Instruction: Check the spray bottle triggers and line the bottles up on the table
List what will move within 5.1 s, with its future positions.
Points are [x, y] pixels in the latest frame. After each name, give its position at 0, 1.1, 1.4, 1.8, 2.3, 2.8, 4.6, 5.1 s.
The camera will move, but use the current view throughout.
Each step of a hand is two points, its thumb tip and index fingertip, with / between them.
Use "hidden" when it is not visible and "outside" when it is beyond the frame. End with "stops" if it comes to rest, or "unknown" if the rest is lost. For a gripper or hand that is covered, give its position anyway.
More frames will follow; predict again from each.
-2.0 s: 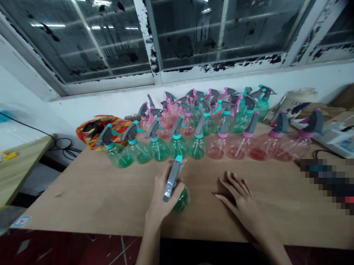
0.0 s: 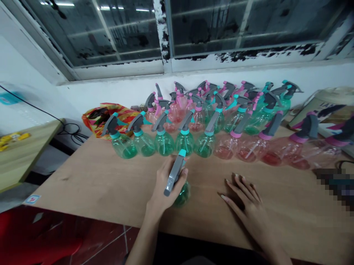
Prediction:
green spray bottle: [180, 185] [180, 185] [181, 185] [181, 185] [181, 185] [181, 185] [104, 180] [98, 152]
left hand: [186, 168]/[187, 162] [186, 169]/[188, 157] [186, 167]/[188, 163] [188, 168]/[188, 158] [188, 169]/[188, 157] [188, 169]/[187, 160] [104, 173]/[102, 171] [96, 145]/[92, 144]

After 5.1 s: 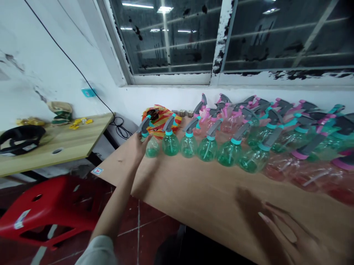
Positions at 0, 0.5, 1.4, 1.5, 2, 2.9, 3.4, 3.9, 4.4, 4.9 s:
green spray bottle: [170, 140] [170, 140] [170, 140] [171, 140] [170, 163] [239, 191] [244, 194] [245, 192] [243, 192] [242, 191]
left hand: [151, 135]/[147, 133] [156, 132]/[147, 124] [174, 142]/[164, 132] [173, 142]/[165, 135] [173, 167]/[164, 159] [247, 196]/[228, 156] [261, 183]/[259, 171] [256, 173]/[252, 175] [255, 177]/[254, 165] [251, 176]/[251, 166]
right hand: [274, 227]/[264, 210] [260, 228]/[248, 213] [265, 225]/[259, 214] [267, 225]/[264, 216] [269, 225]/[264, 217] [290, 230]/[286, 215] [282, 225]/[278, 213] [280, 225]/[275, 215] [277, 224]/[278, 206] [272, 224]/[276, 205]

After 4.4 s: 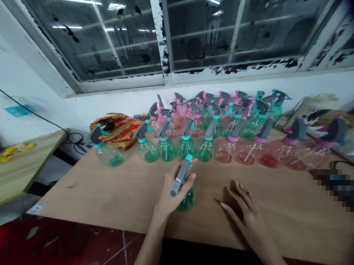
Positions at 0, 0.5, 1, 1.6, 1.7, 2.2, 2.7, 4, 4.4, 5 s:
left hand: [194, 174]/[194, 162] [192, 174]/[193, 163] [189, 175]/[193, 171] [189, 174]/[191, 162] [190, 174]/[191, 163] [192, 171]/[192, 168] [193, 171]/[193, 162] [194, 170]/[193, 161] [193, 170]/[194, 160] [195, 169]/[194, 167]
right hand: [226, 207]/[227, 189] [223, 208]/[226, 189] [223, 208]/[226, 189] [224, 207]/[226, 188] [224, 207]/[226, 188] [217, 203]/[220, 183] stops

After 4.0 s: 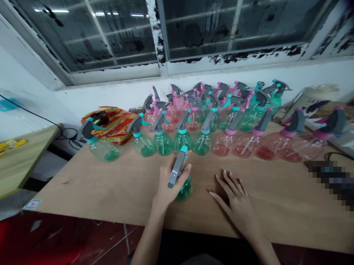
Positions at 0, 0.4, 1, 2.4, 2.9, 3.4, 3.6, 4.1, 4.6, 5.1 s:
green spray bottle: [183, 183] [183, 181] [183, 183] [118, 158] [122, 148] [121, 149] stops
green spray bottle: [142, 141] [142, 141] [142, 141] [142, 141] [142, 141] [142, 141] [142, 141] [142, 141] [141, 143] [136, 167]
left hand: [189, 165]/[189, 155] [188, 165]/[189, 154] [190, 164]/[189, 162] [117, 152]/[114, 149] [119, 144]/[117, 143] [111, 148]/[107, 141] [113, 154]/[109, 146] [118, 155]/[112, 148] [143, 142]/[136, 135] [140, 167]/[130, 161]

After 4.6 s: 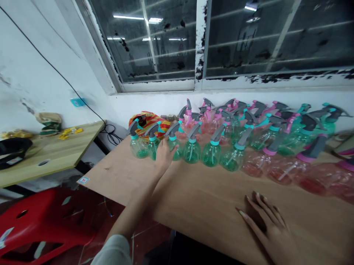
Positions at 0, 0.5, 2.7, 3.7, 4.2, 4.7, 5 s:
green spray bottle: [174, 145] [168, 165] hidden [214, 185] stops
left hand: [176, 144]/[171, 137] [173, 166]/[165, 158] unknown
right hand: [247, 221]/[247, 200] [246, 219]/[248, 198] [245, 213]/[249, 196] stops

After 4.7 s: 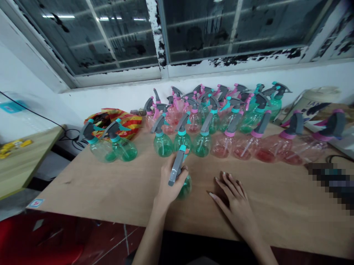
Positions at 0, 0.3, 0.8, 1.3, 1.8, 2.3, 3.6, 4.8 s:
green spray bottle: [181, 180] [181, 179] [183, 181] [181, 182] [176, 187] [178, 187] [178, 187] [139, 157]
left hand: [184, 167]/[187, 154] [184, 166]/[185, 159] [186, 167]/[187, 154] [183, 170]/[185, 157] [178, 171]/[181, 166] [182, 171]/[183, 159] [188, 174]/[183, 158] [140, 155]/[135, 151]

